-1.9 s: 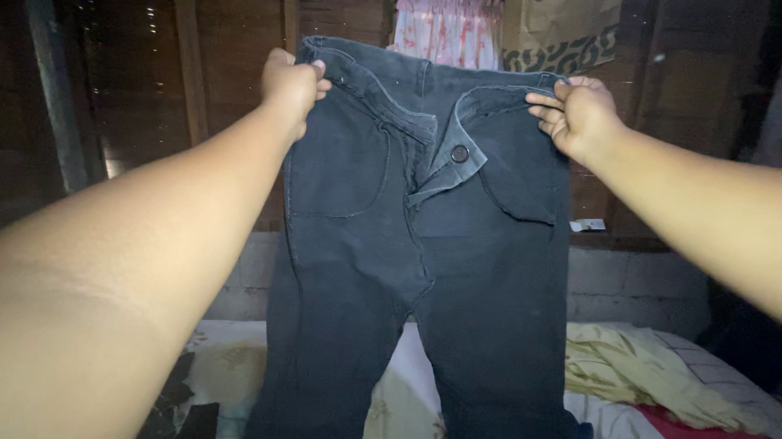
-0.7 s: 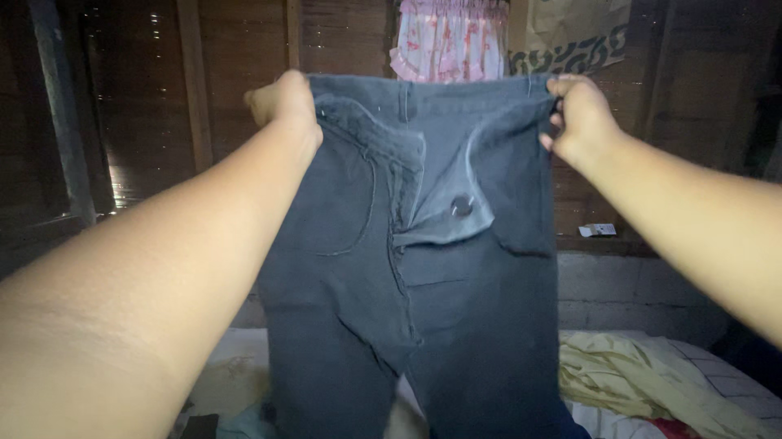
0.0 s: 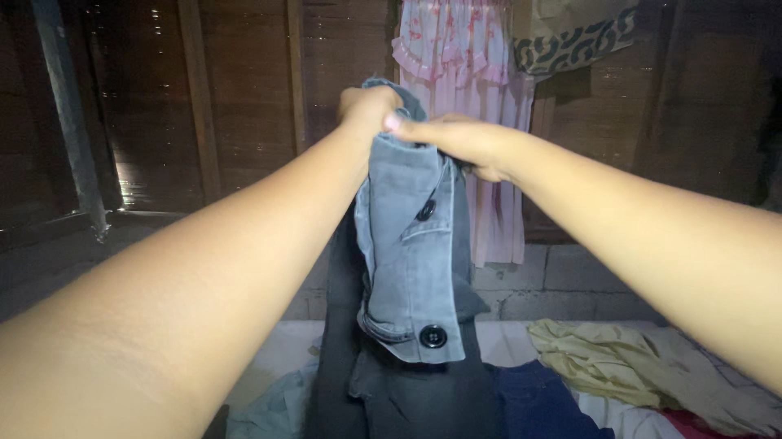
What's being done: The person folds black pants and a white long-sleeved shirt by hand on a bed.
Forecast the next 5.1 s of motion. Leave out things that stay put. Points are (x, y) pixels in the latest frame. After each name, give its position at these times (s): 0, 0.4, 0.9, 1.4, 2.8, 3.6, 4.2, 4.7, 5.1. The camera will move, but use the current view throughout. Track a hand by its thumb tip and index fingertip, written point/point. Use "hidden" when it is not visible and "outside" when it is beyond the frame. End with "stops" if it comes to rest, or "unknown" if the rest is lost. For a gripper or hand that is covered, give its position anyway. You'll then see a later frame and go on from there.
black pants: (409, 305) (409, 314) (408, 317) (408, 308) (425, 274) (453, 274) (454, 294) (450, 290) (416, 271)
left hand: (391, 104)/(380, 106) (359, 125)/(363, 112) (368, 148)/(367, 133) (288, 126)/(269, 131) (316, 62)/(323, 50) (457, 54)/(471, 70) (466, 101)/(474, 113) (435, 111)/(449, 114) (355, 63)/(364, 90)
right hand: (401, 113)/(400, 144) (458, 162)/(462, 167) (459, 150)/(462, 156) (494, 126)/(488, 152) (585, 97)/(578, 90) (466, 76)/(464, 67) (472, 98)/(463, 95) (475, 82)/(447, 104) (498, 142)/(457, 159)

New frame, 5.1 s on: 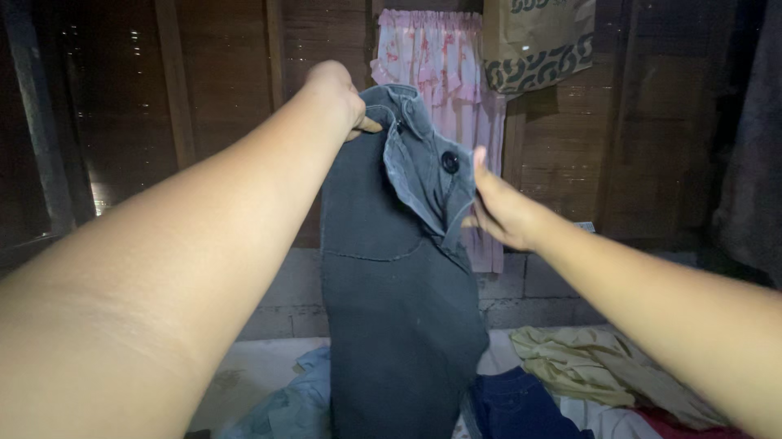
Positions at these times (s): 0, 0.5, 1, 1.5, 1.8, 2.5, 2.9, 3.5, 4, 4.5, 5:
black pants: (401, 280) (390, 276) (458, 273) (474, 276) (479, 280) (460, 289) (470, 285) (461, 304) (456, 314) (403, 306) (394, 290)
left hand: (338, 80)/(347, 105) (376, 57)/(371, 57) (383, 110)/(359, 97) (401, 130)/(376, 82) (414, 151)/(380, 94) (424, 106)/(427, 108) (403, 129)/(427, 140) (401, 146)/(412, 151) (393, 168)/(398, 170) (364, 134)/(369, 130) (362, 97)/(367, 93)
right hand: (475, 153)/(438, 171) (435, 199)/(461, 189) (482, 113)/(486, 117) (514, 94)/(518, 85) (519, 103)/(520, 95) (529, 127)/(521, 122) (536, 92)/(510, 86) (518, 138)/(516, 134) (497, 156)/(498, 152) (433, 281)/(432, 262) (407, 325)/(426, 307)

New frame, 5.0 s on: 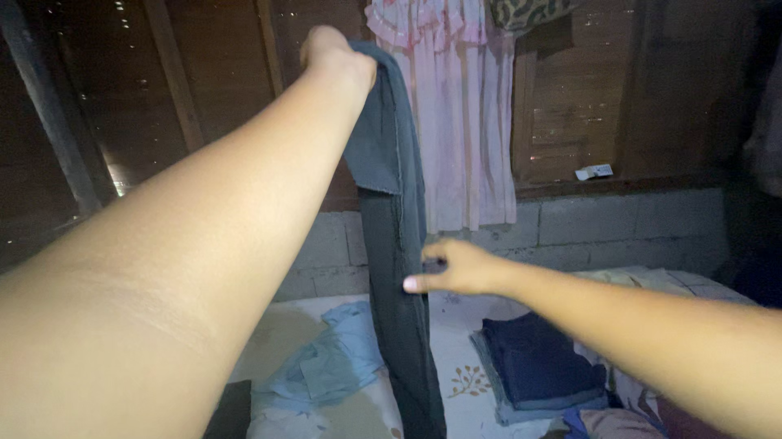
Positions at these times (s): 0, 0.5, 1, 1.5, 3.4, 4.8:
black pants: (393, 250) (386, 228) (367, 229) (382, 225) (333, 255) (384, 256)
left hand: (340, 30)/(346, 25) (325, 1)/outside outside outside (267, 10)/(279, 8) (249, 99)/(258, 107)
right hand: (409, 285)/(430, 265) (372, 255)/(388, 213) (353, 299)/(364, 280) (382, 292)/(395, 270) (424, 180)/(437, 173) (496, 109)/(483, 110)

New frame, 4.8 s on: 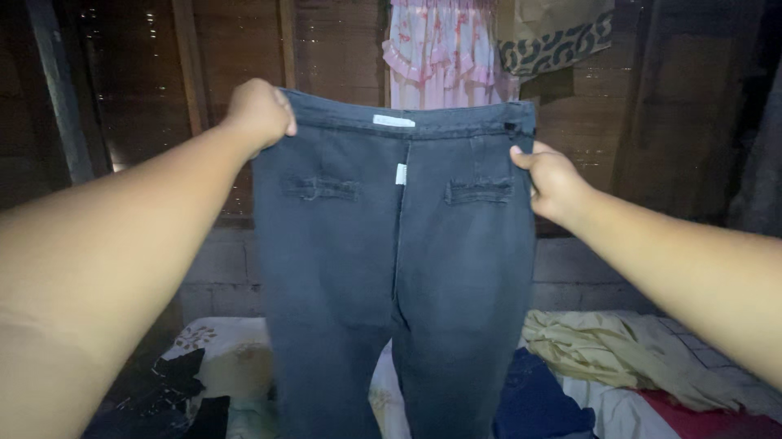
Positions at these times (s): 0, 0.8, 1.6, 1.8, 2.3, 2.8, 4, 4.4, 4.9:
black pants: (397, 274) (391, 267) (424, 280) (421, 281) (440, 283) (441, 292) (431, 309) (408, 302) (407, 290)
left hand: (288, 121)/(296, 128) (244, 126)/(262, 119) (277, 139)/(302, 124) (297, 133)/(311, 127) (392, 114)/(416, 98) (429, 132)/(434, 112) (425, 163)/(420, 141) (395, 146)/(388, 128) (389, 124)/(382, 103)
right hand: (511, 147)/(499, 146) (530, 101)/(522, 110) (558, 114)/(557, 125) (553, 111)/(558, 124) (491, 91)/(491, 105) (453, 138)/(449, 128) (447, 207)/(445, 208) (441, 251)/(440, 263) (477, 297)/(468, 290)

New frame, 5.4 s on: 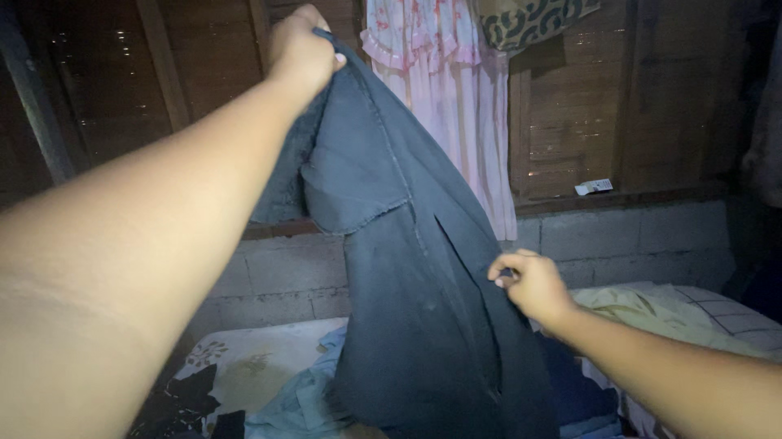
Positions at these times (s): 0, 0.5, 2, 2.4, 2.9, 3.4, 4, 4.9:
black pants: (409, 262) (395, 256) (374, 284) (374, 293) (359, 288) (342, 274) (363, 277) (344, 276)
left hand: (337, 60)/(324, 39) (346, 54)/(334, 33) (255, 103)/(249, 92) (264, 113)/(256, 102) (278, 104)/(261, 86) (327, 60)/(329, 59) (329, 65)/(325, 70) (298, 34)/(298, 58)
right hand: (502, 281)/(493, 273) (470, 265)/(477, 252) (495, 295)/(502, 296) (500, 291)/(504, 290) (511, 335)/(515, 327) (376, 343)/(389, 289) (419, 317)/(441, 280) (413, 290)/(435, 290)

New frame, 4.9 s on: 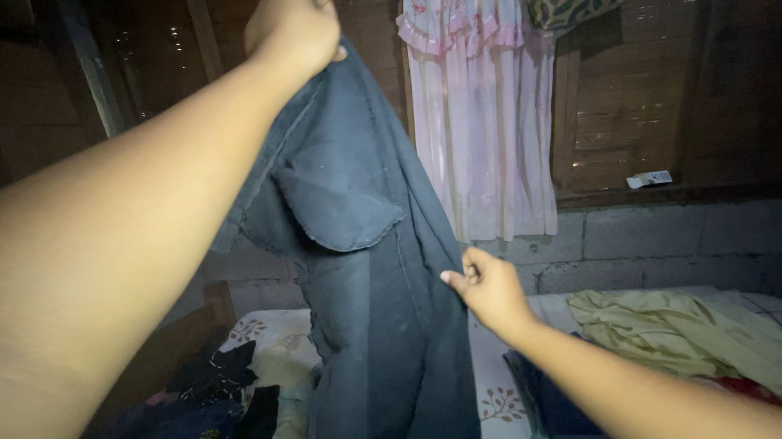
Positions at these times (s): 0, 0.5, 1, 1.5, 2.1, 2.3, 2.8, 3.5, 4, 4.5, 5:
black pants: (373, 262) (397, 262) (389, 261) (394, 258) (384, 258) (378, 260) (368, 284) (357, 284) (289, 336) (288, 359) (305, 301)
left hand: (329, 13)/(329, 39) (297, 52)/(293, 48) (286, 55)/(283, 52) (288, 37)/(291, 37) (346, 43)/(335, 18) (328, 49)/(322, 35) (279, 81)/(275, 73) (237, 85)/(221, 67) (138, 156)/(109, 133) (265, 174)/(252, 150) (257, 90)/(231, 82)
right hand: (443, 278)/(465, 280) (479, 236)/(484, 230) (474, 236)/(478, 243) (477, 246)/(475, 258) (434, 299)/(455, 286) (445, 301)/(469, 305) (454, 295)/(458, 304) (510, 354)/(511, 343) (523, 411)/(514, 397) (364, 362)/(366, 346) (395, 291)/(396, 257)

